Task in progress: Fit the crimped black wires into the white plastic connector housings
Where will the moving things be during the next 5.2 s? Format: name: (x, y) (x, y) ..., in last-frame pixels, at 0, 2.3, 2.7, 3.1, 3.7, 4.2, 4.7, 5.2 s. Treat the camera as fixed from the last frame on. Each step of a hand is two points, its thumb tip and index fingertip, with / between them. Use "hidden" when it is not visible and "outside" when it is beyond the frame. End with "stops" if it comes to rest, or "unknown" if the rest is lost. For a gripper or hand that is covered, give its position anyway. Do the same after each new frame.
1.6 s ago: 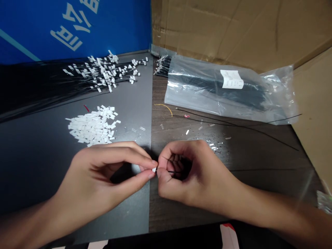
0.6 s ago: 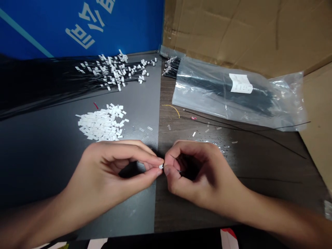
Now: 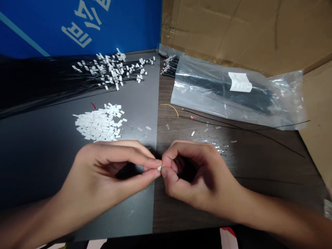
crimped black wire: (245, 123) (267, 146) (255, 149) (243, 152) (240, 154) (245, 153) (250, 153) (242, 151)
right hand: (163, 173)/(166, 183) (190, 126)/(191, 133) (174, 150)/(178, 161) (169, 162)/(173, 171) (165, 173)/(174, 181) (169, 155)/(178, 164) (169, 156)/(178, 164) (166, 164)/(171, 171)

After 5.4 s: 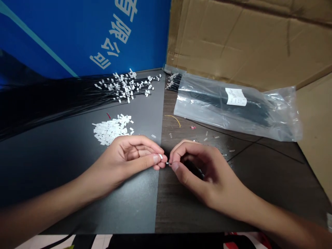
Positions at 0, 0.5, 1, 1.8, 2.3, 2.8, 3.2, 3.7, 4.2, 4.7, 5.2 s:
white connector housing: (160, 156) (161, 161) (162, 162) (161, 160) (162, 161) (165, 164) (166, 165) (166, 165) stops
left hand: (171, 163)/(164, 160) (167, 167)/(168, 162) (168, 173)/(171, 162) (166, 160)/(161, 163) (167, 161)/(167, 162) (169, 167)/(169, 161) (169, 166)/(167, 165) (170, 168)/(167, 167) (172, 171)/(169, 172) (169, 168)/(171, 172) (165, 166)/(170, 173)
right hand: (169, 167)/(172, 173) (169, 169)/(174, 175) (165, 175)/(175, 177) (169, 172)/(174, 174) (166, 172)/(172, 176) (171, 172)/(172, 178) (171, 172)/(172, 178) (171, 172)/(173, 178) stops

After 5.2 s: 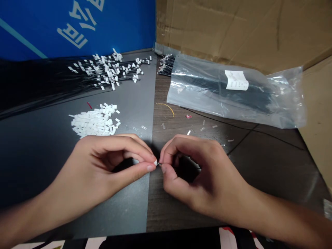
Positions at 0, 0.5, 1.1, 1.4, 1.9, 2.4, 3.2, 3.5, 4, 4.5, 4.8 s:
left hand: (154, 161)/(159, 170) (157, 161)/(159, 169) (157, 162)/(158, 173) (157, 162)/(161, 172) (158, 164)/(162, 172) (162, 170)/(161, 175) (166, 173)/(162, 175) (160, 170)/(159, 176) (161, 163)/(161, 164) (162, 163)/(160, 166) (160, 162)/(162, 163)
right hand: (163, 168)/(165, 175) (160, 169)/(161, 176) (160, 172)/(162, 181) (161, 174)/(163, 184) (160, 176)/(166, 185) (160, 183)/(165, 186) (140, 191)/(165, 185) (147, 182)/(167, 179) (146, 178)/(165, 175) (157, 172)/(163, 175) (158, 166)/(162, 173)

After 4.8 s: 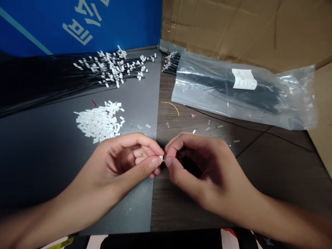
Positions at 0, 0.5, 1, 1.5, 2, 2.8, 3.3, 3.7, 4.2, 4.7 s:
white connector housing: (161, 158) (161, 159) (161, 159) (163, 164) (164, 165) (163, 162) (162, 160) (162, 164) stops
left hand: (166, 161)/(167, 162) (165, 163)/(168, 164) (166, 164)/(168, 167) (164, 161)/(167, 172) (163, 161)/(171, 171) (163, 161)/(171, 166) (157, 158)/(170, 163) (158, 159)/(172, 166) (159, 164)/(171, 171) (158, 162)/(171, 170)
right hand: (163, 165)/(168, 172) (163, 165)/(169, 174) (164, 164)/(166, 175) (164, 169)/(175, 180) (163, 171)/(174, 180) (156, 171)/(169, 173) (146, 176)/(170, 172) (149, 180)/(168, 177) (164, 166)/(166, 176) (164, 161)/(164, 172)

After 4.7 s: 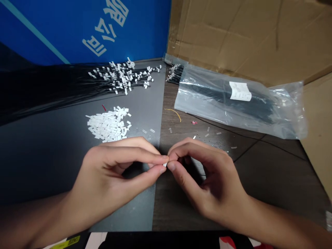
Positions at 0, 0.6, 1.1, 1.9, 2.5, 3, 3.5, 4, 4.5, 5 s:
crimped black wire: (236, 160) (244, 157) (245, 158) (188, 183) hidden hidden hidden hidden hidden hidden
white connector housing: (165, 165) (164, 161) (165, 165) (112, 134) (110, 73) (110, 56) hidden hidden hidden hidden
crimped black wire: (247, 137) (247, 137) (247, 137) (247, 137) (262, 136) (265, 138) (256, 140) hidden hidden (205, 178)
left hand: (163, 163)/(175, 170) (163, 161)/(173, 165) (164, 164)/(175, 167) (107, 120)/(124, 146) unknown
right hand: (168, 163)/(168, 172) (172, 163)/(169, 172) (171, 168)/(168, 179) (196, 125)/(192, 129) (198, 119)/(196, 125) (202, 118)/(193, 117) (191, 129)/(188, 136) (184, 142)/(181, 151) (178, 157)/(171, 165) (178, 156)/(171, 160)

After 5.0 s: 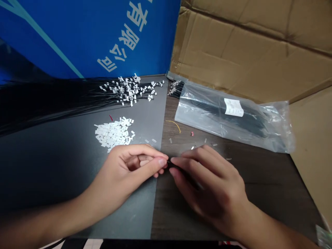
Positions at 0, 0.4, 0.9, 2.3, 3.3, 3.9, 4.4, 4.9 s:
crimped black wire: (200, 186) (203, 172) (202, 178) (202, 176) (202, 176) (203, 176) (202, 178) (202, 180)
white connector housing: hidden hidden hidden (164, 164) (167, 168) (166, 168) (168, 170) (168, 173)
left hand: (169, 163)/(170, 166) (168, 163)/(171, 163) (169, 164)/(166, 173) (170, 171)/(170, 163) (171, 173)/(171, 168) (169, 171)/(169, 169) (169, 172)/(172, 173) (169, 174)/(174, 178)
right hand: (178, 166)/(172, 169) (168, 168)/(171, 176) (175, 167)/(169, 174) (169, 177)/(176, 178) (174, 177)/(175, 181) (174, 176)/(176, 182) (169, 181)/(175, 182) (154, 182)/(178, 185)

